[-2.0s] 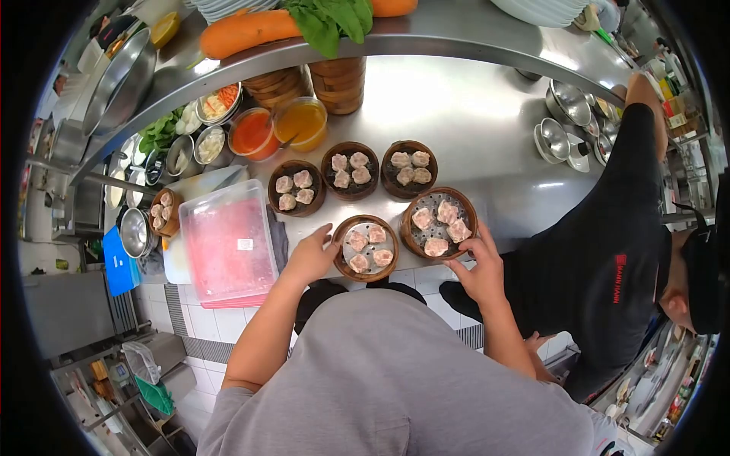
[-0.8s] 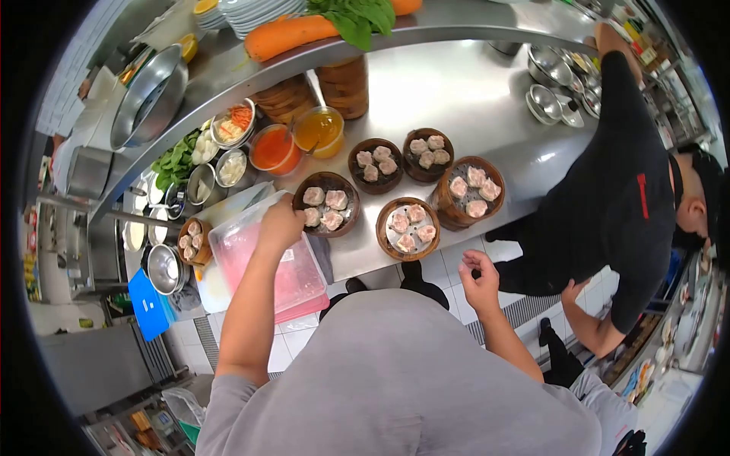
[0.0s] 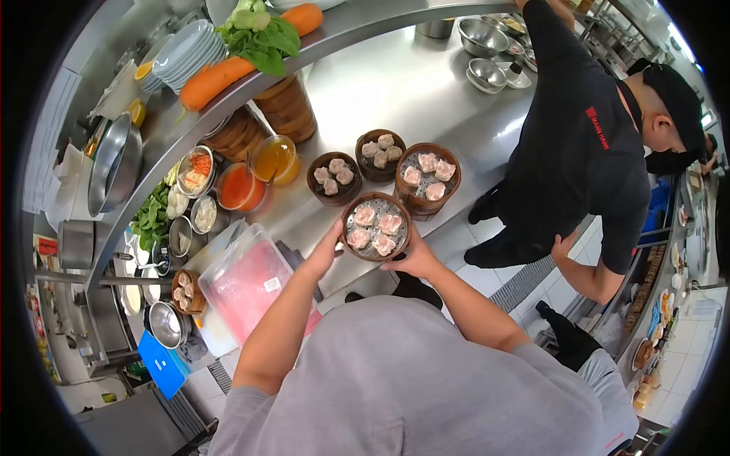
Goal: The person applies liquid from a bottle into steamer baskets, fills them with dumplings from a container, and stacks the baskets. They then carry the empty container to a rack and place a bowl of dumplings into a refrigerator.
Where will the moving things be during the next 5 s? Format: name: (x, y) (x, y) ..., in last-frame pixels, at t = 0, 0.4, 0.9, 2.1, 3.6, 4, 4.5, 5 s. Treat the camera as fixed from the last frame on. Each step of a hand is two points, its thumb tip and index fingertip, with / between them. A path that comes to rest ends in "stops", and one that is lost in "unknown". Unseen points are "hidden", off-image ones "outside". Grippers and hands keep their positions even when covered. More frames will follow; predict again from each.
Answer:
stack of bamboo steamer baskets with dumplings: (427, 180) (427, 180) (427, 180) (427, 109) (240, 67) hidden hidden hidden
bamboo steamer basket with dumplings: (376, 237) (355, 240) (432, 171) (436, 77) hidden hidden hidden hidden
bamboo steamer basket with dumplings: (375, 227) (353, 230) (443, 139) (445, 57) hidden hidden hidden hidden
bamboo steamer basket with dumplings: (381, 154) (381, 154) (381, 154) (381, 154) (381, 154) (381, 154) (379, 155) (374, 141)
left hand: (342, 219)/(347, 210) (305, 225)/(333, 213) (382, 115)/(401, 131) (337, 202)/(338, 190) (319, 344)/(311, 342) (303, 354)/(299, 355) (277, 333)/(282, 350) (229, 362)/(222, 373)
right hand: (382, 264)/(400, 209) (367, 266)/(384, 205) (433, 202)/(456, 150) (433, 106)/(461, 70) (275, 52)/(269, 58) (303, 72)/(301, 71) (390, 132)/(385, 137) (393, 122)/(393, 124)

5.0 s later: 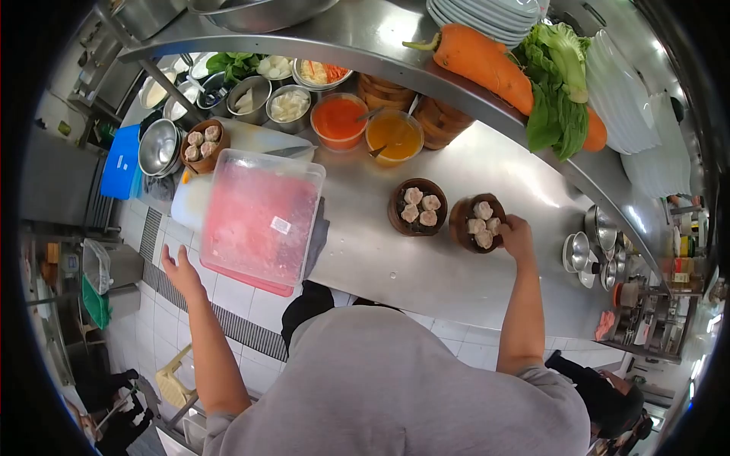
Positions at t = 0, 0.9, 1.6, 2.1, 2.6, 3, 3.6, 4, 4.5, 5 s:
bamboo steamer basket with dumplings: (417, 207) (419, 196) (430, 179) (430, 179) (430, 179) (430, 179) (430, 179) (430, 179) (430, 179) hidden
bamboo steamer basket with dumplings: (478, 223) (436, 191) (440, 170) (440, 170) (440, 170) (440, 170) (440, 170) (440, 170) (440, 170) hidden
bamboo steamer basket with dumplings: (205, 146) (205, 146) (204, 146) (263, 181) (452, 163) (456, 158) (454, 160) (454, 160) (454, 160) hidden
clear plastic container: (263, 218) (263, 218) (263, 218) (263, 218) (263, 218) (263, 218) (284, 233) (232, 250) (160, 260) (111, 270)
pink plastic lid: (258, 229) (258, 229) (258, 229) (258, 229) (258, 229) (258, 232) (284, 236) (243, 246) (128, 290) (115, 273)
left hand: (181, 244)/(165, 243) (190, 166)/(189, 170) (192, 158)/(195, 163) (235, 191)/(234, 178) (346, 205)/(333, 175) (232, 261)/(214, 250) (268, 289)/(269, 272) (185, 303)/(193, 290) (123, 340)/(125, 332) (111, 331)/(110, 323)
right hand: (502, 225)/(499, 223) (461, 198)/(451, 200) (335, 219)/(339, 212) (296, 184)/(300, 176) (484, 164)/(474, 163) (487, 158)/(484, 160) (331, 269)/(330, 263) (280, 281)/(277, 256) (173, 259)/(176, 234) (114, 244)/(114, 233)

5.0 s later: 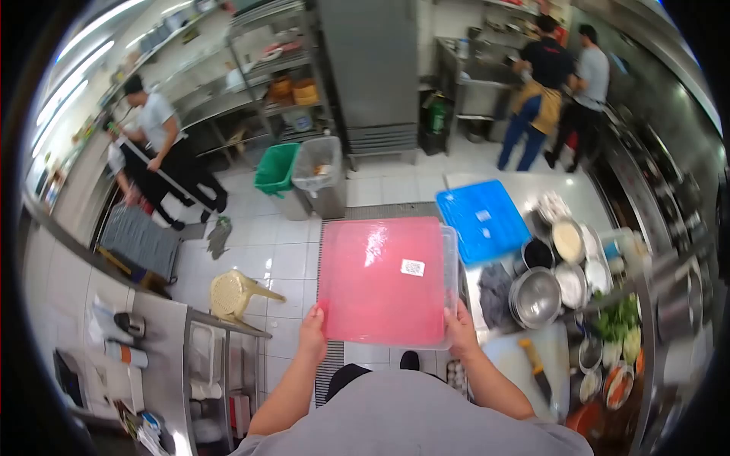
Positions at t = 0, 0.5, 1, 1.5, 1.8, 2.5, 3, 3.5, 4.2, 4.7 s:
clear plastic container: (391, 284) (303, 220) (340, 177) (235, 158) (231, 139) (237, 104) hidden hidden hidden hidden
pink plastic lid: (382, 280) (302, 220) (340, 177) (235, 161) (231, 141) (238, 102) hidden hidden hidden hidden
plastic container with blue lid: (482, 221) (482, 221) (482, 221) (482, 221) (482, 221) (482, 221) (482, 221) (480, 217) (459, 195) (459, 133)
steel refrigerator door: (374, 59) (374, 59) (374, 59) (374, 59) (374, 59) (374, 59) (374, 59) (374, 59) (392, 33) (338, 30)
left hand: (315, 306)/(321, 296) (258, 260)/(260, 253) (300, 192)/(307, 195) (224, 176)/(233, 179) (224, 151)/(230, 152) (241, 103)/(246, 106) (282, 121)/(281, 124) (389, 21)/(385, 15) (413, 14)/(412, 10) (347, 25)/(346, 22)
right hand: (445, 307)/(446, 288) (335, 216)/(336, 200) (385, 175)/(386, 175) (363, 129)/(365, 132) (343, 136)/(345, 138) (374, 167)/(381, 175) (440, 239)/(435, 259) (453, 209)/(455, 222) (423, 197)/(432, 210) (439, 141)/(450, 153)

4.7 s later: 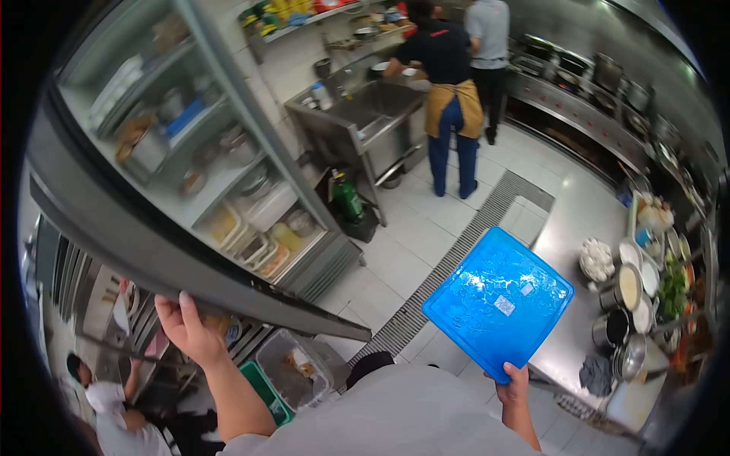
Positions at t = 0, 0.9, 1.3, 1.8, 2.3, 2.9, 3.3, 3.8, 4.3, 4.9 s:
plastic container with blue lid: (498, 302) (283, 229) (259, 216) (250, 203) (223, 179) (189, 119) (164, 89) (112, 52) (104, 72) (122, 60)
steel refrigerator door: (171, 268) (98, 281) stops
left hand: (180, 293)/(170, 281) (246, 254)/(265, 248) (228, 249)/(241, 247) (226, 249)/(233, 255) (230, 242)/(222, 248) (177, 199)/(181, 201) (112, 137)/(126, 117) (101, 115)/(95, 119) (227, 268)/(225, 270) (224, 261)/(218, 259)
right hand: (507, 360)/(508, 339) (351, 246)/(346, 236) (311, 208)/(308, 213) (285, 181)/(281, 189) (248, 162)/(248, 175) (227, 122)/(216, 117) (197, 52)/(190, 42) (140, 22)/(136, 8) (117, 56)/(110, 50) (113, 71)/(111, 66)

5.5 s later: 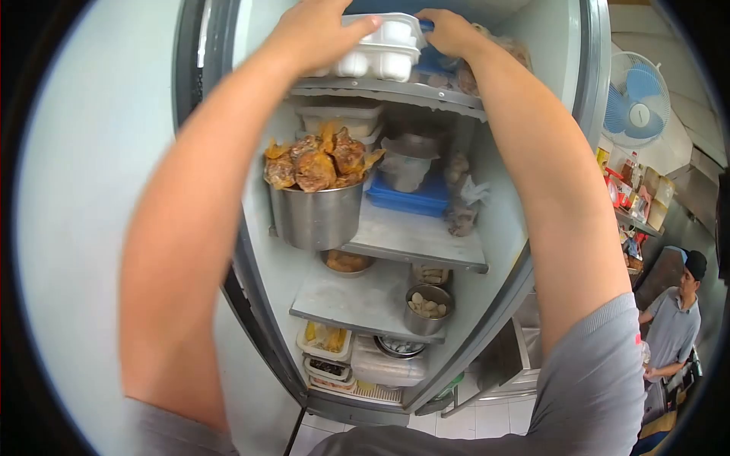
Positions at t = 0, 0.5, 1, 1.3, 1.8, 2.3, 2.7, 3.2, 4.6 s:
plastic container with blue lid: (424, 34) (428, 51) hidden hidden hidden hidden hidden hidden hidden
small metal bowl of orange-brown food: (347, 261) (347, 261) (347, 261) (351, 259) (337, 247) stops
left hand: (367, 19)/outside (363, 27)/(337, 25) (360, 209)/(362, 178) (358, 289)/(352, 262) (352, 254)/(347, 232) (398, 329)/(398, 313) (463, 379)/(463, 378) (488, 379)/(484, 379) (511, 417)/(526, 405)
right hand: (419, 30)/(415, 18) (425, 51)/(428, 44) (480, 35)/(483, 13) (450, 378)/(450, 373) outside outside (460, 438)/(462, 434) (477, 429)/(480, 425) unknown

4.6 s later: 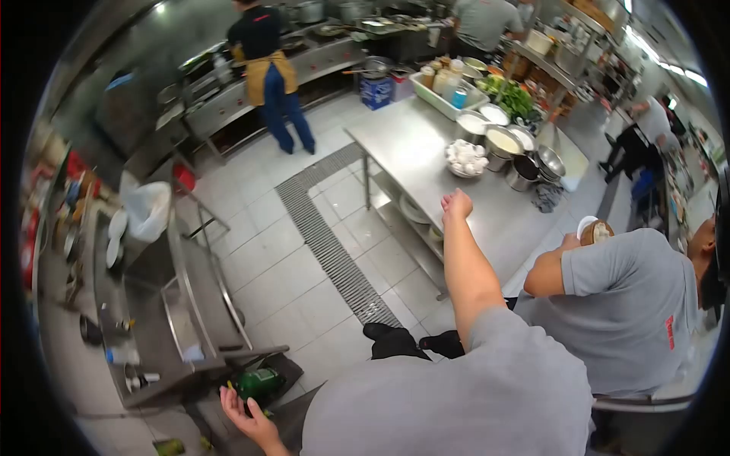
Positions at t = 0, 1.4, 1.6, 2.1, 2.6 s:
metal bowl of white dumplings: (465, 158) (405, 198) (341, 284) outside hidden
left hand: (248, 400)/(227, 388) (299, 416)/(284, 411) (318, 455)/(302, 453) outside outside
right hand: (457, 185)/(457, 186) (425, 199)/(419, 199) (363, 273)/(354, 274) outside outside

